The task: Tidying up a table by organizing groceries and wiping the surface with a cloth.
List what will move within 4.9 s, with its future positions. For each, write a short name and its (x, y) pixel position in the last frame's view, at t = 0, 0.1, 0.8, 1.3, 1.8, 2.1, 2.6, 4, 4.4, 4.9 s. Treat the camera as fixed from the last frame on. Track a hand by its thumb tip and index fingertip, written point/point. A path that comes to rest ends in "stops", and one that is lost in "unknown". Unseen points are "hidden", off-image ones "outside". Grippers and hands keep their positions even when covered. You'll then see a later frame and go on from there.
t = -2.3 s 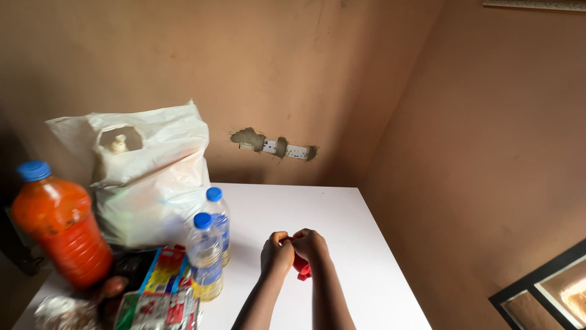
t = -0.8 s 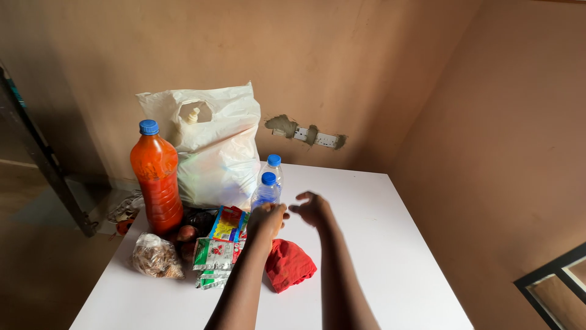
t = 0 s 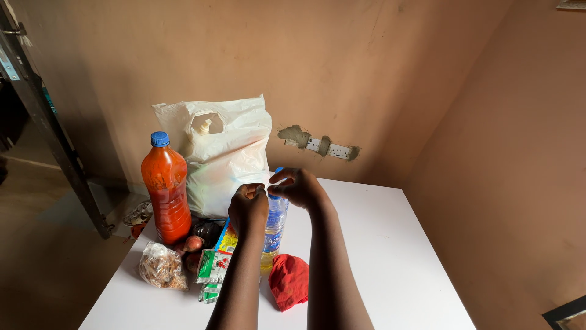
clear blue-capped bottle of yellow oil: (273, 231) (273, 231) (292, 220) (357, 220) (406, 201) (414, 189) (410, 182) (403, 177) (405, 177) (413, 175)
left hand: (263, 193)/(266, 195) (263, 193)/(265, 195) (289, 199)/(285, 185) (367, 219)/(344, 183) (416, 206)/(396, 178) (420, 192)/(406, 169) (408, 183)/(401, 164) (406, 182)/(393, 161) (407, 175)/(393, 158) (408, 151)/(398, 146)
right hand: (272, 193)/(273, 183) (271, 195)/(274, 183) (296, 192)/(300, 175) (361, 182)/(364, 165) (411, 180)/(423, 166) (410, 178)/(421, 164) (405, 176)/(415, 161) (404, 170)/(413, 152) (411, 168)/(426, 147) (428, 151)/(443, 137)

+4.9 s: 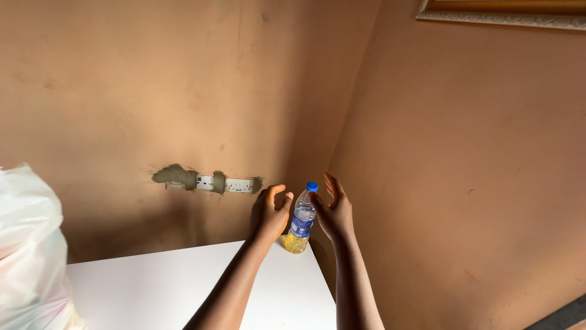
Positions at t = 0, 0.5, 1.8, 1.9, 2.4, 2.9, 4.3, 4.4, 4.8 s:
left hand: (290, 194)/(281, 187) (260, 196)/(258, 195) (1, 283)/(20, 267) outside/(8, 271) (53, 273)/(58, 263) (73, 281)/(85, 275) (94, 315)/(65, 273) (111, 323)/(65, 268) outside/(99, 282)
right hand: (310, 194)/(327, 172) (285, 202)/(305, 183) (81, 267)/(126, 234) (71, 269)/(117, 235) (48, 283)/(94, 245) (60, 303)/(79, 266) (40, 321)/(55, 281) (35, 319)/(53, 277) outside/(70, 279)

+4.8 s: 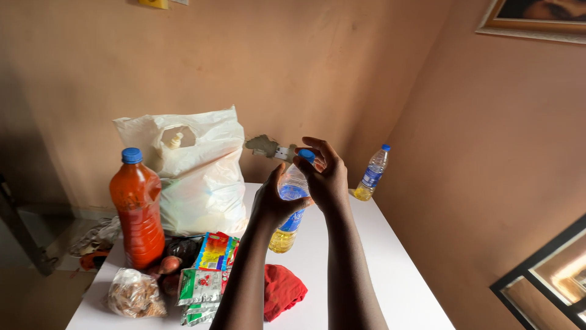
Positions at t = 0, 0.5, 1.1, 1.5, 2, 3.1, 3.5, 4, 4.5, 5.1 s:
clear blue-capped bottle of yellow oil: (291, 204) (311, 207) (348, 175) (372, 171) (383, 181) (373, 184) (369, 181) (368, 183) (376, 180) (376, 180)
left hand: (309, 204)/(280, 165) (332, 202)/(304, 174) (367, 173)/(339, 158) (391, 171)/(363, 155) (402, 182)/(372, 164) (365, 169)/(357, 177) (362, 168)/(352, 175) (358, 168)/(350, 174) (342, 189)/(343, 192) (292, 204)/(293, 209)
right hand: (296, 160)/(305, 140) (333, 172)/(339, 153) (343, 198)/(357, 171) (361, 186)/(374, 173) (372, 192)/(382, 186) (359, 191)/(370, 184) (355, 191)/(365, 182) (358, 203)/(368, 196) (358, 203)/(358, 203) (315, 211)/(310, 211)

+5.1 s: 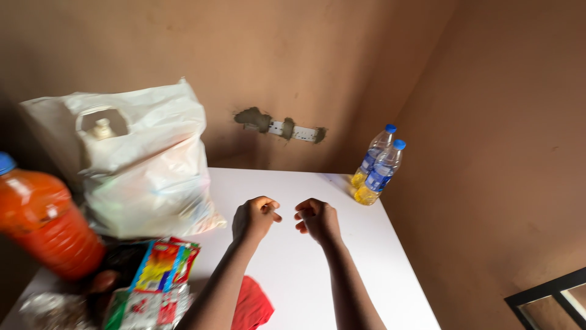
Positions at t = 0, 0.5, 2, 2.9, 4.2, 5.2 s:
red cloth: (252, 304) (252, 304) (275, 245) (283, 228) (249, 258) (252, 273)
left hand: (274, 204)/(277, 208) (254, 236)/(248, 238) (262, 222)/(268, 224) (263, 211)/(255, 216) (255, 212)/(272, 200) (252, 212)/(254, 192)
right hand: (303, 210)/(298, 210) (248, 264)/(263, 263) (283, 235)/(287, 225) (310, 204)/(311, 203) (292, 214)/(291, 208) (315, 197)/(331, 202)

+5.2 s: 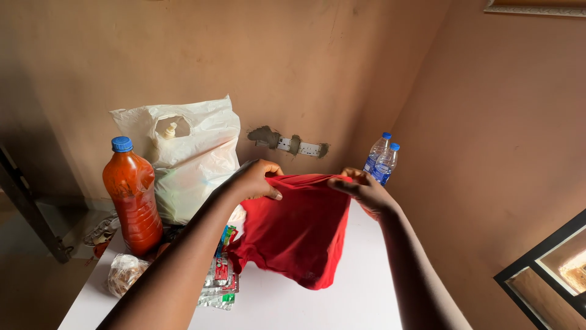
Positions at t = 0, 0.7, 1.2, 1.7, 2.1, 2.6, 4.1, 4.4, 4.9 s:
red cloth: (295, 227) (293, 213) (305, 210) (315, 197) (314, 202) (323, 224) (306, 248) (307, 249) (312, 249)
left hand: (279, 198)/(280, 183) (262, 168)/(254, 158) (257, 167)/(249, 160) (263, 160)/(258, 153) (265, 157)/(263, 150) (269, 214)/(271, 204) (265, 256)/(250, 259) (262, 262)/(253, 258) (273, 246)/(270, 242)
right hand: (332, 182)/(343, 187) (344, 209)/(348, 199) (369, 191)/(372, 179) (389, 180)/(391, 172) (381, 182)/(387, 178) (377, 221)/(372, 217) (353, 258)/(359, 259) (355, 264)/(360, 266) (358, 271)/(361, 266)

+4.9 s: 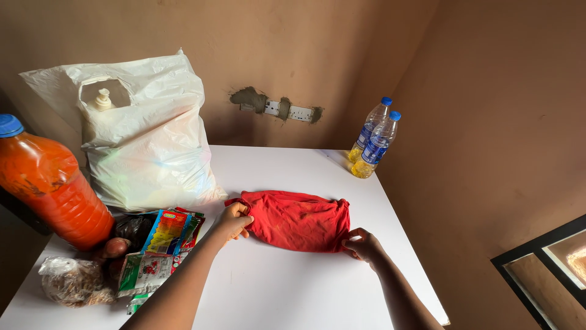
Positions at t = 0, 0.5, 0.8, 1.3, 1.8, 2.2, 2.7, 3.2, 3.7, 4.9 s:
red cloth: (295, 221) (293, 215) (290, 226) (293, 235) (289, 231) (290, 230) (290, 236) (299, 194) (298, 223) (297, 230)
left hand: (252, 219)/(249, 214) (238, 215)/(234, 217) (226, 232)/(225, 238) (260, 225)/(263, 217) (260, 208)/(261, 199) (253, 211)/(256, 203) (245, 218)/(249, 210) (252, 181)/(258, 176) (252, 212)/(255, 209) (272, 235)/(258, 203)
right hand: (343, 243)/(347, 238) (357, 222)/(358, 225) (353, 240)/(352, 238) (330, 221)/(329, 216) (321, 211)/(320, 200) (331, 211)/(329, 202) (334, 231)/(330, 215) (348, 199)/(346, 191) (345, 215)/(346, 213) (336, 221)/(348, 204)

